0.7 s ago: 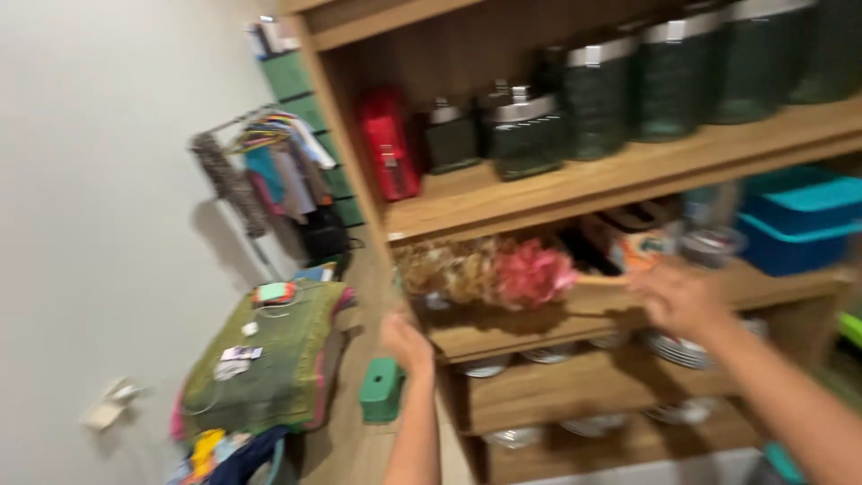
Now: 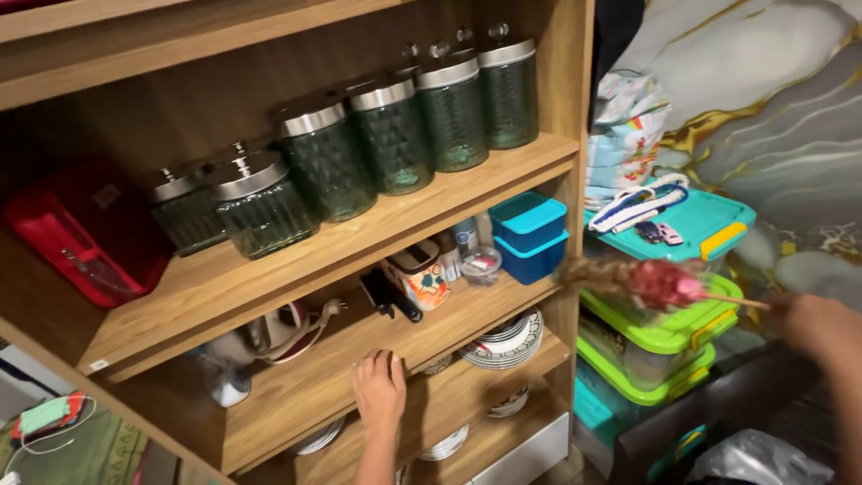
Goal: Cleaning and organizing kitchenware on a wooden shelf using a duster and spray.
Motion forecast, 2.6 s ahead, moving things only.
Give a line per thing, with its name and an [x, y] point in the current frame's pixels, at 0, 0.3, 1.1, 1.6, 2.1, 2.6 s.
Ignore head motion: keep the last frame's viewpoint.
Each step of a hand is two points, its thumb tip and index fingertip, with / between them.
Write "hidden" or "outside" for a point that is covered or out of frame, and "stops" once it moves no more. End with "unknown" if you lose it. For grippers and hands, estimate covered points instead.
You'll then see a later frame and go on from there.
brown and pink feather duster: [656, 284] [627, 292] [566, 221] [412, 363] [318, 428] [433, 421]
left hand: [396, 357]/[387, 351] [408, 349]/[399, 350] [408, 355]/[396, 358] [359, 388]/[330, 379] [276, 469]/[222, 437] [286, 451]/[229, 428]
right hand: [761, 314]/[757, 305] [734, 328]/[737, 321] [652, 254]/[651, 254] [509, 383]/[512, 373] [414, 421]/[420, 413] [507, 415]/[503, 406]

